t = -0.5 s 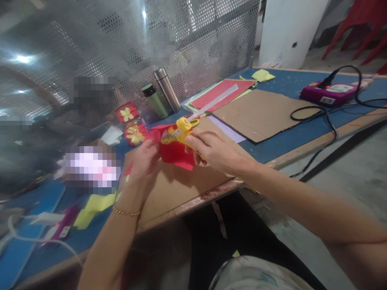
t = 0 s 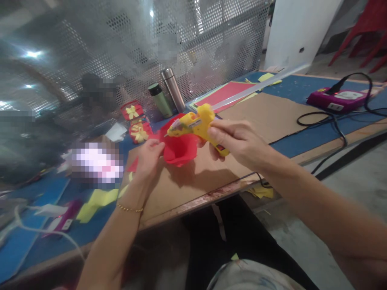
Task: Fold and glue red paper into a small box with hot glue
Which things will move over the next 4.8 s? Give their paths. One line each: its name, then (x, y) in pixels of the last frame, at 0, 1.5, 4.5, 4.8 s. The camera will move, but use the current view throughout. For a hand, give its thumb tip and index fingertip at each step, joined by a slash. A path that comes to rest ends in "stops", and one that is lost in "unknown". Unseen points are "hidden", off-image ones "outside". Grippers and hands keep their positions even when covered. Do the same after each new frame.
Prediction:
red folded paper box: (180, 146) (196, 172) (187, 174) (188, 173)
yellow hot glue gun: (203, 126) (257, 123) stops
left hand: (168, 145)/(162, 145) (175, 160)/(179, 158) (170, 163)/(164, 170) (168, 164)/(163, 169)
right hand: (201, 131)/(208, 149) (190, 155)/(192, 155) (183, 148)/(188, 151) (190, 153)/(187, 153)

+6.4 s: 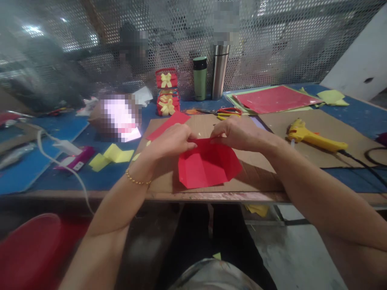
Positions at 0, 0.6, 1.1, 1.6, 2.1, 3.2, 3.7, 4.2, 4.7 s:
red folded paper box: (209, 164) (210, 165) (207, 165) (212, 166) (203, 129) (225, 153) (226, 160) (225, 162) (219, 162)
left hand: (192, 146)/(186, 151) (186, 148)/(178, 150) (187, 148)/(181, 152) (192, 147)/(182, 150) (186, 128)/(183, 132) (218, 141)/(210, 147) (219, 139)/(212, 147) (217, 141)/(209, 149) (208, 137)/(204, 146)

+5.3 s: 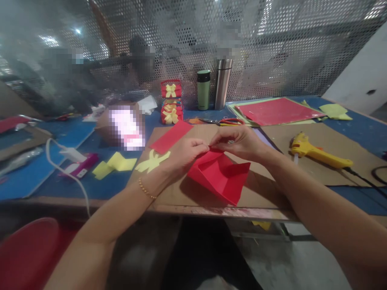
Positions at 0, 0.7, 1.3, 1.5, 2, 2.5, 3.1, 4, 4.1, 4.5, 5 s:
left hand: (211, 151)/(206, 156) (208, 146)/(206, 153) (210, 144)/(201, 155) (210, 145)/(199, 155) (212, 144)/(199, 156) (210, 145)/(198, 156) (213, 150)/(205, 159) (214, 154)/(206, 163) (213, 153)/(206, 163) (209, 152)/(204, 160) (208, 152)/(201, 159)
right hand: (210, 148)/(211, 150) (212, 147)/(211, 153) (211, 144)/(220, 152) (211, 146)/(221, 152) (210, 144)/(228, 150) (212, 150)/(218, 154) (214, 146)/(224, 152) (212, 152)/(225, 155) (212, 152)/(225, 155) (212, 150)/(220, 154) (211, 150)/(219, 155)

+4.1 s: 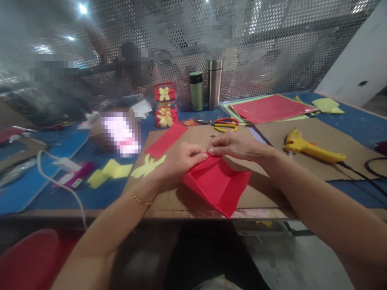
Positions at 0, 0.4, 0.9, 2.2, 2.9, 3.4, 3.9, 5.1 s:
red folded paper box: (216, 184) (214, 183) (214, 185) (217, 187) (202, 144) (205, 152) (209, 155) (211, 165)
left hand: (208, 156)/(201, 166) (203, 154)/(199, 163) (202, 154)/(196, 162) (212, 156)/(201, 164) (185, 130)/(183, 137) (195, 137)/(192, 138) (198, 144)/(196, 146) (203, 144)/(199, 153)
right hand: (206, 155)/(219, 157) (206, 153)/(215, 156) (206, 152)/(214, 157) (211, 156)/(216, 159) (212, 132)/(212, 136) (208, 134)/(216, 141) (206, 139)/(213, 143) (201, 145)/(209, 148)

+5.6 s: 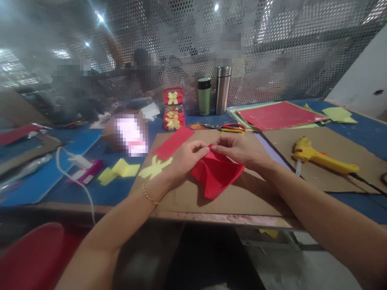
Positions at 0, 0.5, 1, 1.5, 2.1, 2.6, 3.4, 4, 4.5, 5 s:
red folded paper box: (216, 172) (214, 173) (213, 173) (213, 173) (214, 174) (214, 175) (214, 174) (215, 177) (217, 180) (213, 178)
left hand: (210, 149)/(208, 155) (209, 150)/(206, 155) (207, 151)/(207, 153) (211, 146)/(203, 156) (210, 147)/(205, 156) (210, 148)/(207, 157) (210, 145)/(204, 156) (208, 151)/(204, 159) (211, 153)/(203, 161) (210, 151)/(205, 158)

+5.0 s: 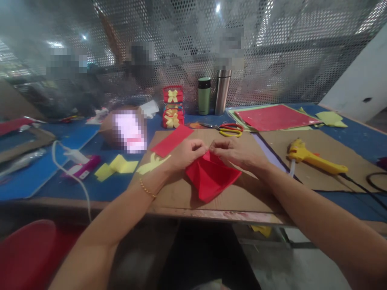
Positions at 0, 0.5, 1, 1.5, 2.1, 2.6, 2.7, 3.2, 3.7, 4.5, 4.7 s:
left hand: (209, 149)/(204, 156) (210, 152)/(203, 157) (207, 152)/(201, 158) (205, 156)/(201, 160) (205, 156)/(199, 160) (208, 152)/(200, 158) (208, 152)/(201, 158) (210, 154)/(200, 158) (211, 145)/(201, 154) (213, 148)/(202, 157) (213, 148)/(201, 157)
right hand: (212, 152)/(216, 157) (208, 152)/(215, 159) (207, 153)/(215, 159) (208, 156)/(212, 161) (204, 155)/(213, 161) (206, 151)/(215, 157) (208, 151)/(215, 156) (207, 154)/(211, 159) stops

